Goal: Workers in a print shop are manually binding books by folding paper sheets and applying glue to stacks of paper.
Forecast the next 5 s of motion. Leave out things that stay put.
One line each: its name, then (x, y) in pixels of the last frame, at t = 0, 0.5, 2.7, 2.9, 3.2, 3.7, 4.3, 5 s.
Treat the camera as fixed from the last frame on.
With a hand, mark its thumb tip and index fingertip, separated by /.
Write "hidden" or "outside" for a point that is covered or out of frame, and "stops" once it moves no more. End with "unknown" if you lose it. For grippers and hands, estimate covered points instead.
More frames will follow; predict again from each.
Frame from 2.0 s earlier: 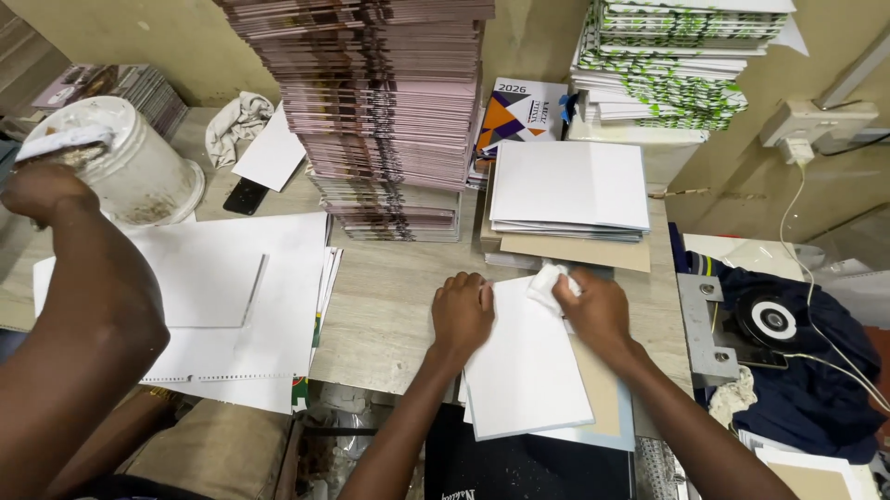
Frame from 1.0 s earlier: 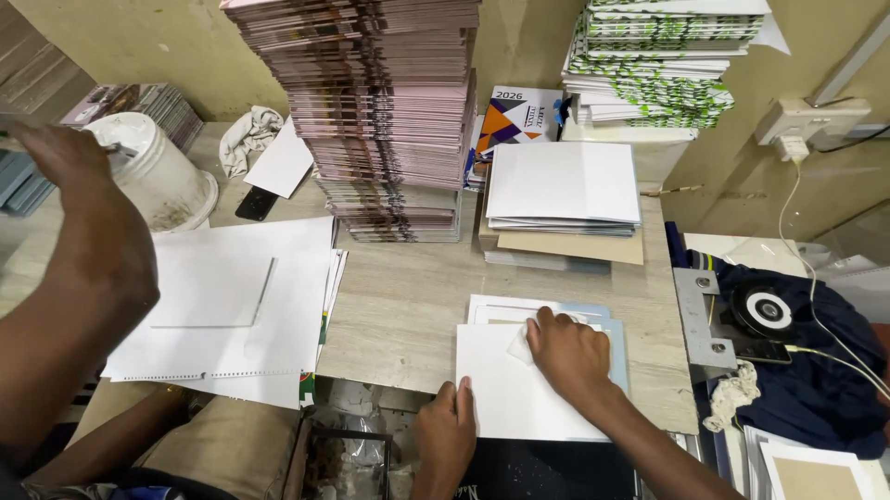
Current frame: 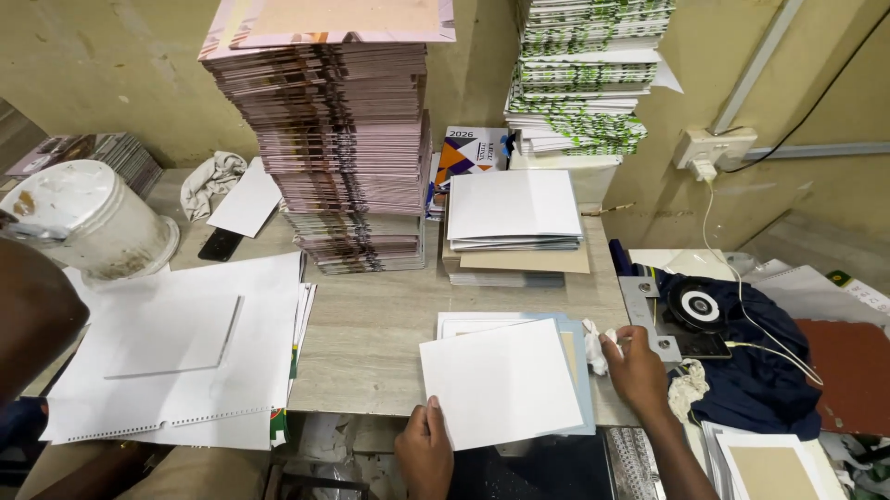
white wiping cloth: (598, 347) (632, 338) (620, 369) stops
printed cover board with white lining: (501, 383) (491, 390) (478, 348) (479, 349) (504, 325) (515, 192) (522, 199) (531, 195)
left hand: (433, 402)/(438, 438) (423, 417)/(433, 449) unknown
right hand: (606, 337)/(620, 336) (614, 348)/(624, 363) (530, 331)/(526, 321) (531, 331)/(526, 321) (570, 299)/(561, 294) (581, 206)/(562, 201) (558, 203)/(580, 172) (555, 201)/(574, 173)

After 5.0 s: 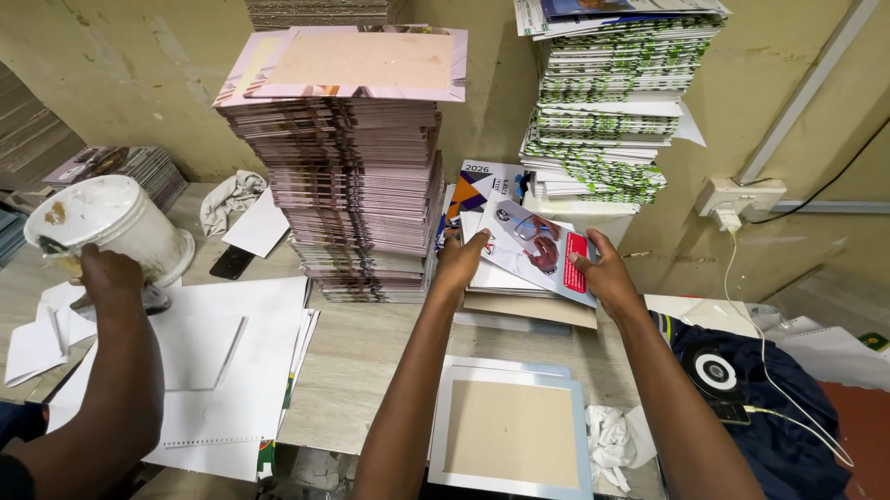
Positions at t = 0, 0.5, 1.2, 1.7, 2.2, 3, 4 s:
printed cover board with white lining: (540, 250) (544, 254) (546, 275) (526, 404) (517, 422) (479, 434) (386, 379)
stack of white-lined covers: (501, 274) (505, 277) (491, 312) (520, 383) (512, 410) (473, 426) (375, 349)
left hand: (492, 232)/(466, 244) (498, 250)/(477, 242) (481, 296)/(451, 259) (461, 419)/(434, 364) (461, 421)/(437, 394) (456, 437)/(430, 410) (374, 368)/(362, 345)
right hand: (563, 259)/(586, 230) (571, 256)/(603, 226) (575, 275)/(591, 250) (568, 393)/(621, 346) (549, 420)/(589, 382) (503, 447)/(525, 415) (397, 388)/(402, 372)

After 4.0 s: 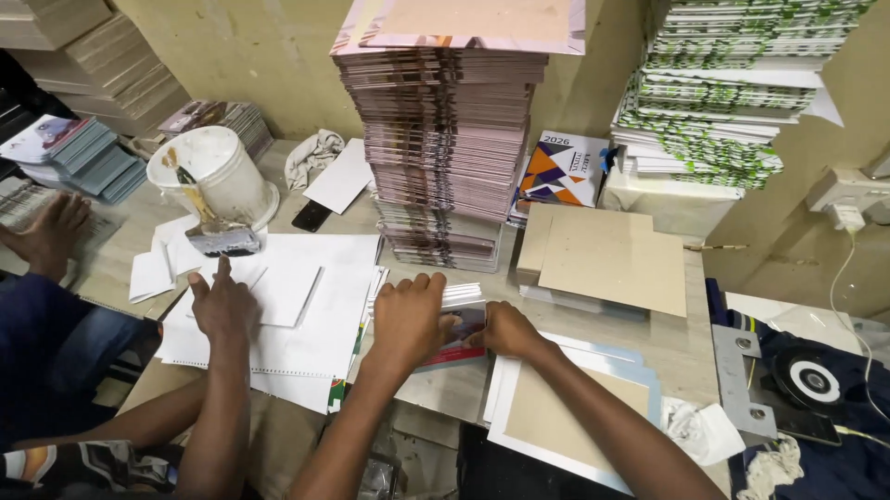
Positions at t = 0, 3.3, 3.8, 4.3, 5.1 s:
printed cover board with white lining: (456, 336) hidden (567, 498) hidden hidden
stack of white-lined covers: (456, 303) hidden (568, 493) (585, 381) hidden
stack of blue-edged unlined covers: (573, 412) hidden hidden (600, 440) (589, 384)

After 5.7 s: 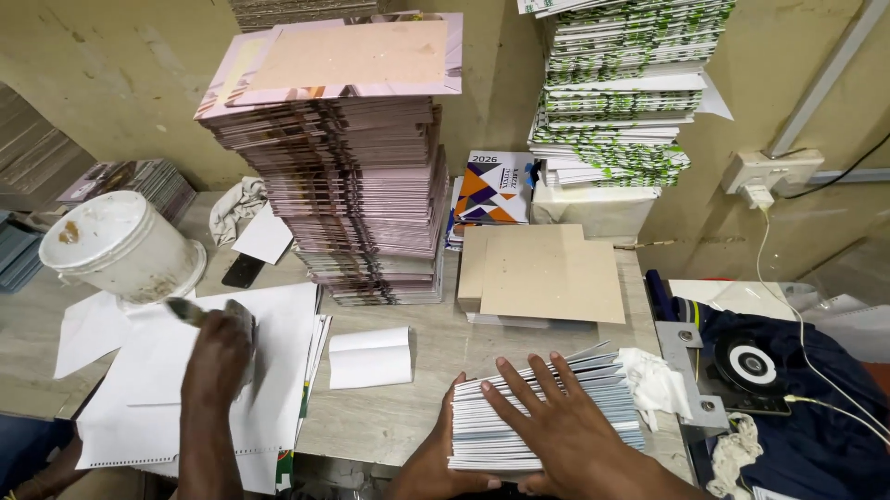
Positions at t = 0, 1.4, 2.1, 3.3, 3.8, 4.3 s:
white wiping cloth: (654, 385) (654, 385) (654, 385) (661, 379) (681, 406) (681, 406)
stack of blue-edged unlined covers: (540, 414) (528, 430) (537, 421) (521, 381) stops
white glued lining sheet: (370, 357) (370, 357) (370, 357) (400, 361) outside (542, 494)
left hand: (501, 483)/(461, 374) (486, 475)/(463, 377) (484, 466)/(455, 371) (386, 349)/(395, 349) outside (475, 470)/(470, 473)
right hand: (523, 490)/(483, 388) (573, 482)/(563, 392) (589, 465)/(607, 371) (629, 393)/(628, 385) (537, 493)/(542, 484) (597, 474)/(603, 476)

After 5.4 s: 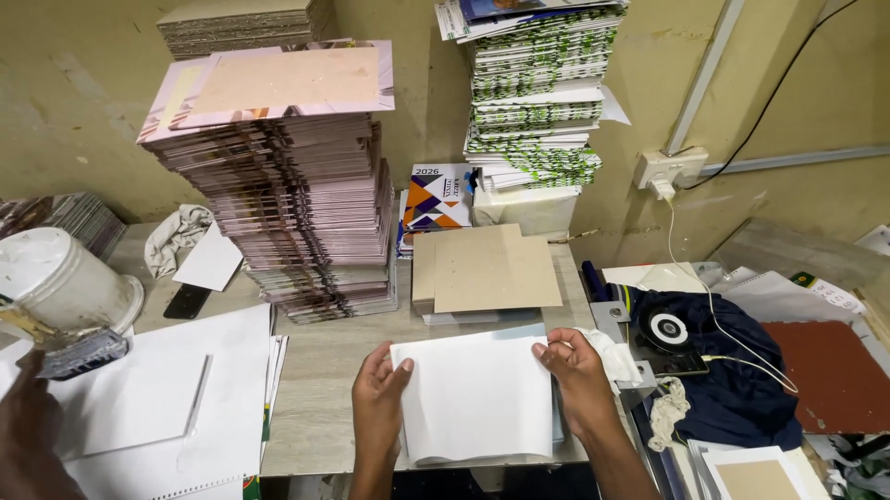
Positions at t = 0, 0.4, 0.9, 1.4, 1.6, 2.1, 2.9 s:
white glued lining sheet: (476, 397) (497, 430) (511, 451) (524, 454) (524, 455) (512, 456) (481, 397)
single blue-edged cover board: (487, 389) (498, 419) (512, 441) (528, 442) (527, 444) (514, 445) (484, 397)
left hand: (409, 363)/(394, 347) (405, 397)/(404, 375) (410, 427)/(404, 397) (426, 430)/(441, 413) (423, 429)/(437, 409) (412, 421)/(421, 398) (536, 383)/(511, 342)
right hand: (537, 347)/(545, 339) (560, 361)/(565, 357) (582, 367)/(586, 379) (606, 373)/(610, 388) (605, 382)/(618, 387) (597, 386)/(602, 393) (542, 385)/(565, 379)

